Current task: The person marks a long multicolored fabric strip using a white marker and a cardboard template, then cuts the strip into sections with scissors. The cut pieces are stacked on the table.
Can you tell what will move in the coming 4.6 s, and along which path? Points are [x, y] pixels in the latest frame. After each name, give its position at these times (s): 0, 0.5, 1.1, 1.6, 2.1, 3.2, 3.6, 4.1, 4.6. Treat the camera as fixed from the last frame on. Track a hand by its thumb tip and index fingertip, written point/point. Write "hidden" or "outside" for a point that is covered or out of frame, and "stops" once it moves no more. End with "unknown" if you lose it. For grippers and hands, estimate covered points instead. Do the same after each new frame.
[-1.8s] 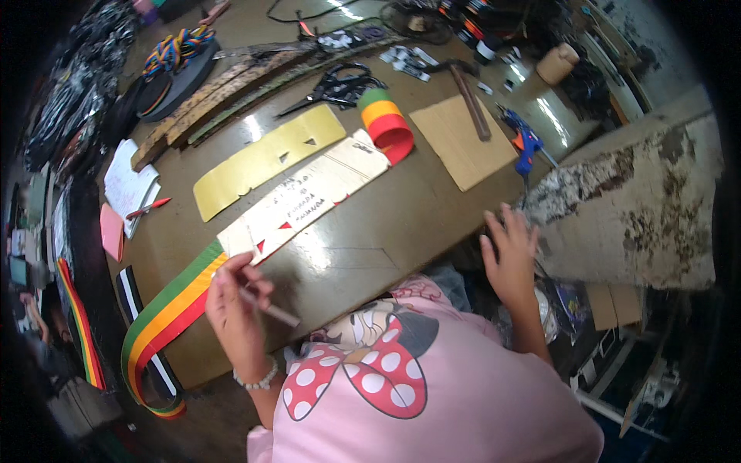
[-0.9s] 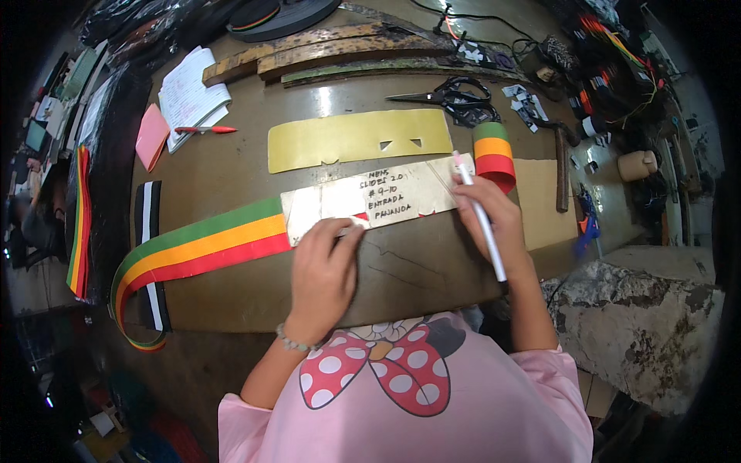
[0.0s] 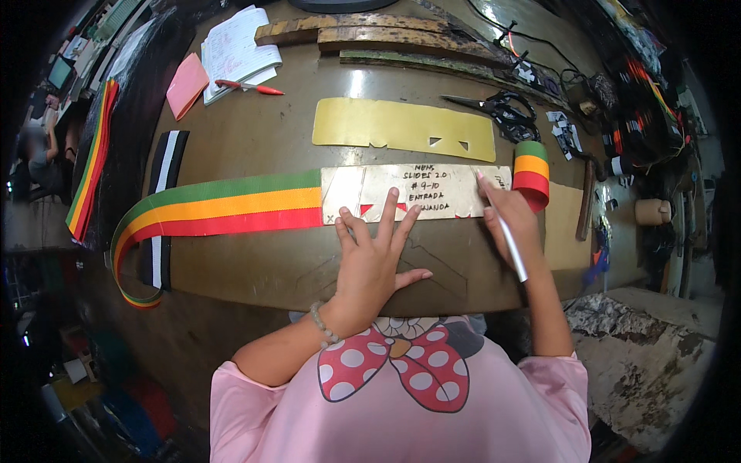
white marker pencil: [504, 229] [471, 210] [436, 203] [454, 184] [511, 243] [544, 222] [536, 211] [565, 221] [540, 278]
cardboard template with handwriting and a yellow back: [417, 192] [417, 192] [417, 192] [417, 192] [417, 192] [417, 192] [417, 192] [420, 183] [595, 188]
long green, yellow and red fabric strip: [249, 203] [249, 203] [249, 203] [249, 203] [249, 203] [249, 203] [249, 203] [240, 213] [278, 215]
left hand: [423, 272]/[414, 206] [429, 278]/[412, 208] [432, 277]/[405, 212] [430, 278]/[411, 208] [420, 279]/[421, 212] [419, 207]/[470, 180] [420, 204]/[472, 178] [487, 214]/[498, 170] [579, 252]/[585, 138]
right hand: [483, 208]/[482, 185] [420, 199]/[441, 208] [383, 196]/[407, 207] [405, 164]/[414, 170] [464, 219]/[480, 230] [519, 179]/[523, 184] [507, 183]/[514, 189] [546, 184]/[537, 177] [527, 203]/[535, 175]

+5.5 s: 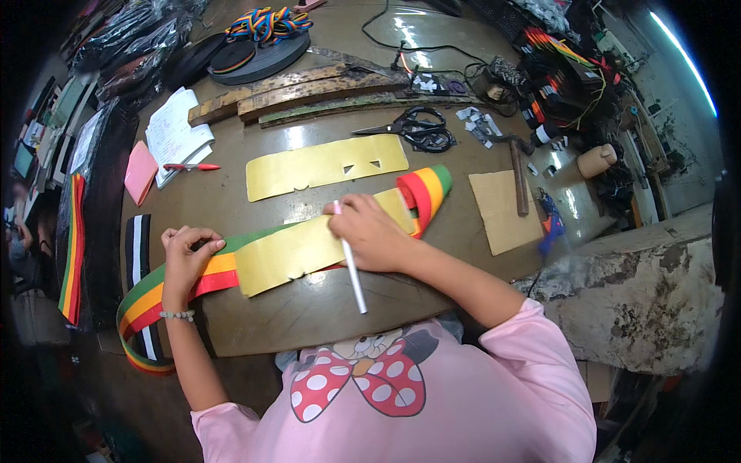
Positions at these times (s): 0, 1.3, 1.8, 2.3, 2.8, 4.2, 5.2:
white marker pencil: [350, 258] [423, 224] [452, 221] [454, 217] [395, 270] [454, 210] [463, 203]
cardboard template with handwriting and a yellow back: [324, 243] [346, 211] [355, 211] stops
long green, yellow and red fabric strip: [220, 264] [219, 243] stops
left hand: [219, 247]/[214, 246] [296, 255]/[286, 218] [290, 254]/[288, 219] [292, 248]/[290, 227] [311, 240]/[317, 223] [355, 231]/[381, 203] [383, 222]/[402, 198]
right hand: [345, 243]/[338, 228] [396, 227]/[409, 202] [433, 221]/[438, 197] [435, 196]/[434, 174] [358, 247]/[368, 245] [413, 199]/[426, 213] [438, 178]/[443, 182]

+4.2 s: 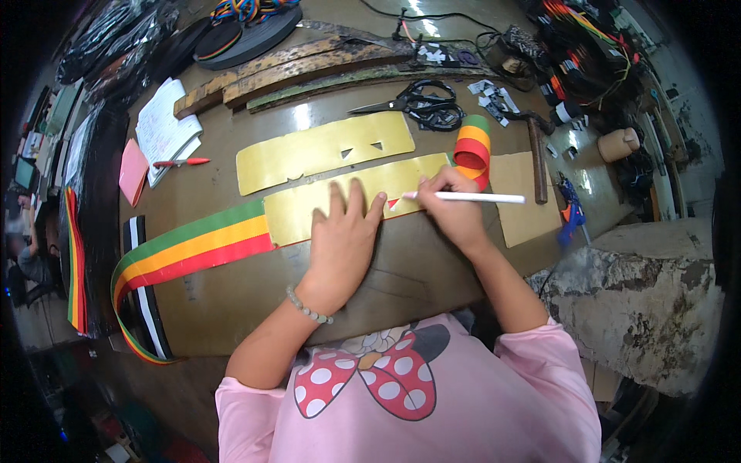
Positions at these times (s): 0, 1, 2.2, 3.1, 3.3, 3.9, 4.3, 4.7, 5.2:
white marker pencil: [465, 197] [477, 188] [435, 287] [329, 216] [418, 208] [425, 202] [474, 200] [473, 207] [462, 207]
cardboard template with handwriting and a yellow back: [361, 194] [361, 194] [529, 174] [286, 203] [370, 191] stops
long green, yellow and red fabric strip: [208, 243] [208, 243] [208, 243] [223, 253] [227, 230] [207, 253] [251, 232] stops
left hand: [357, 220]/[385, 189] [387, 210]/[409, 182] [505, 261]/[496, 134] [208, 220]/[202, 211] [182, 227]/[178, 224] [316, 242]/[305, 200] [306, 241]/[300, 211] [309, 245]/[302, 217] [401, 256]/[375, 207]
right hand: [420, 184]/[434, 200] [449, 160]/[454, 163] [389, 232]/[435, 180] [331, 199]/[319, 180] [407, 194]/[404, 179] [399, 217]/[408, 179] [448, 198]/[447, 167] [449, 198]/[445, 171] [439, 203]/[437, 173]

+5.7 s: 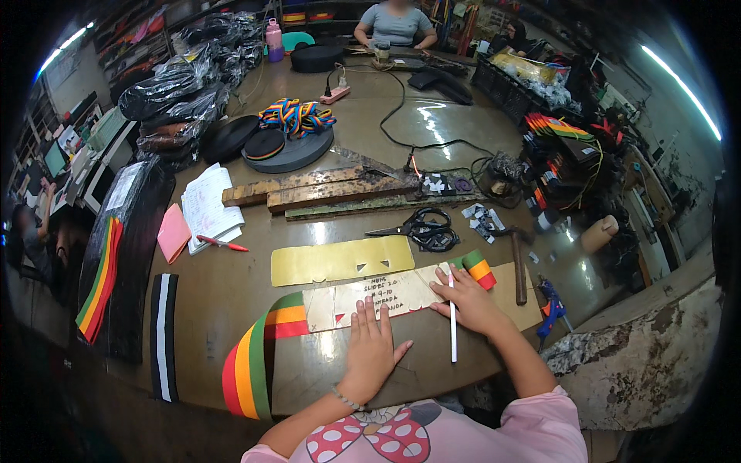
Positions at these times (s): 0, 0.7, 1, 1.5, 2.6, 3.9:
white marker pencil: [453, 314] [453, 300] [413, 293] [408, 266] [461, 318] [493, 271]
left hand: [408, 344]/[381, 307] [414, 343]/[383, 304] [417, 345]/[394, 311] [420, 345]/[402, 310] [413, 346]/[403, 309] [419, 308]/[429, 279]
right hand: [433, 309]/[434, 286] [414, 277]/[410, 275] [373, 296]/[392, 303] [367, 283]/[382, 292] [420, 309]/[432, 313] [462, 254]/[471, 267]

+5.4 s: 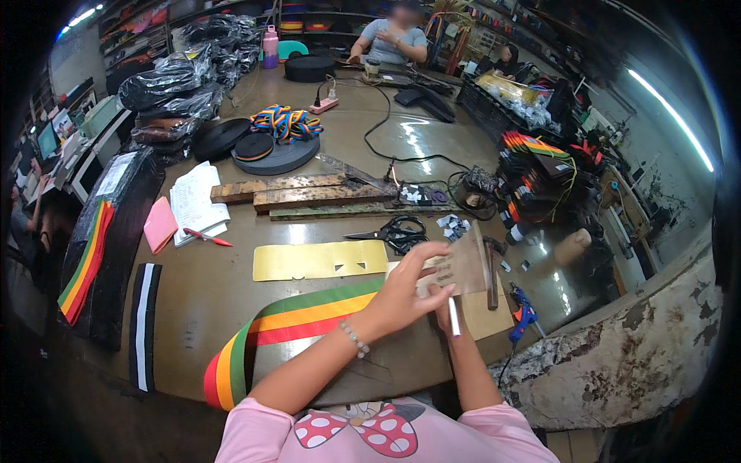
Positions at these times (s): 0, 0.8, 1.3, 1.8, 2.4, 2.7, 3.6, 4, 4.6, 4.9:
white marker pencil: [452, 310] [469, 280] [474, 275] [460, 279] [466, 277] [454, 278] [470, 275] [468, 276] [462, 285] [459, 288]
cardboard template with handwriting and a yellow back: [454, 269] [454, 258] [467, 254] [455, 261] [476, 254] [470, 253] [477, 254] [477, 254] stops
long green, yellow and red fabric strip: [301, 316] [271, 381] [231, 364] [278, 377] [207, 231] [212, 283] [253, 305] stops
left hand: [453, 297]/[449, 254] [146, 431]/[149, 421] unknown
right hand: [421, 286]/[427, 255] [455, 273]/[463, 247] [460, 270]/[464, 250] [447, 272]/[456, 258] [451, 268]/[459, 262] [449, 265]/[461, 262] [457, 261]/[469, 252] [458, 261]/[471, 251] [452, 266]/[465, 255] [450, 268]/[462, 259]

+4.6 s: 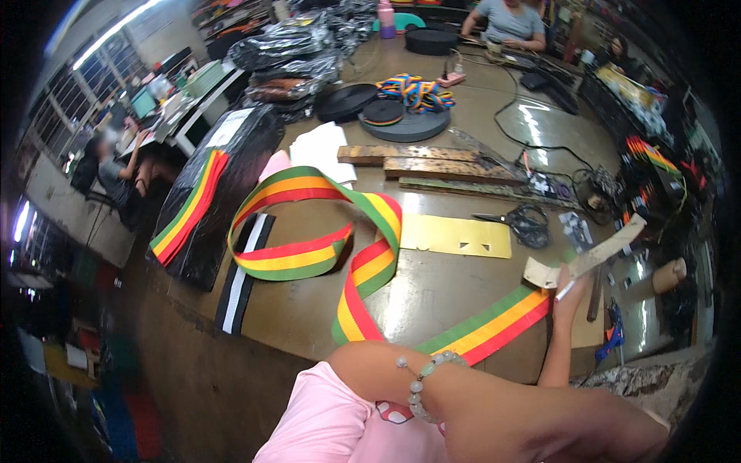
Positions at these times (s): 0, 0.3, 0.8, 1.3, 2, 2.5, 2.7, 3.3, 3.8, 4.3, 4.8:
white marker pencil: [567, 288] [564, 290] [565, 289] [562, 289] [469, 319] [429, 318] [481, 308] [539, 303] [513, 312] [524, 312] [552, 317]
cardboard template with handwriting and a yellow back: [588, 260] [585, 263] [585, 261] [584, 262] [409, 303] [389, 296] [441, 279] [500, 280] [469, 290] [469, 289] [480, 291]
long green, yellow and red fabric strip: [370, 269] [370, 269] [370, 269] [370, 269] [322, 277] [306, 275] [313, 280] [383, 283] [316, 277] stops
right hand: [563, 266]/[577, 258] [561, 267]/[573, 261] [560, 267]/[573, 260] [559, 267]/[572, 260] [456, 305]/[473, 292] [415, 318]/[427, 290] [464, 307]/[480, 279] [512, 310]/[529, 280] [491, 318]/[509, 288] [501, 318]/[517, 289] [533, 313]/[543, 285]

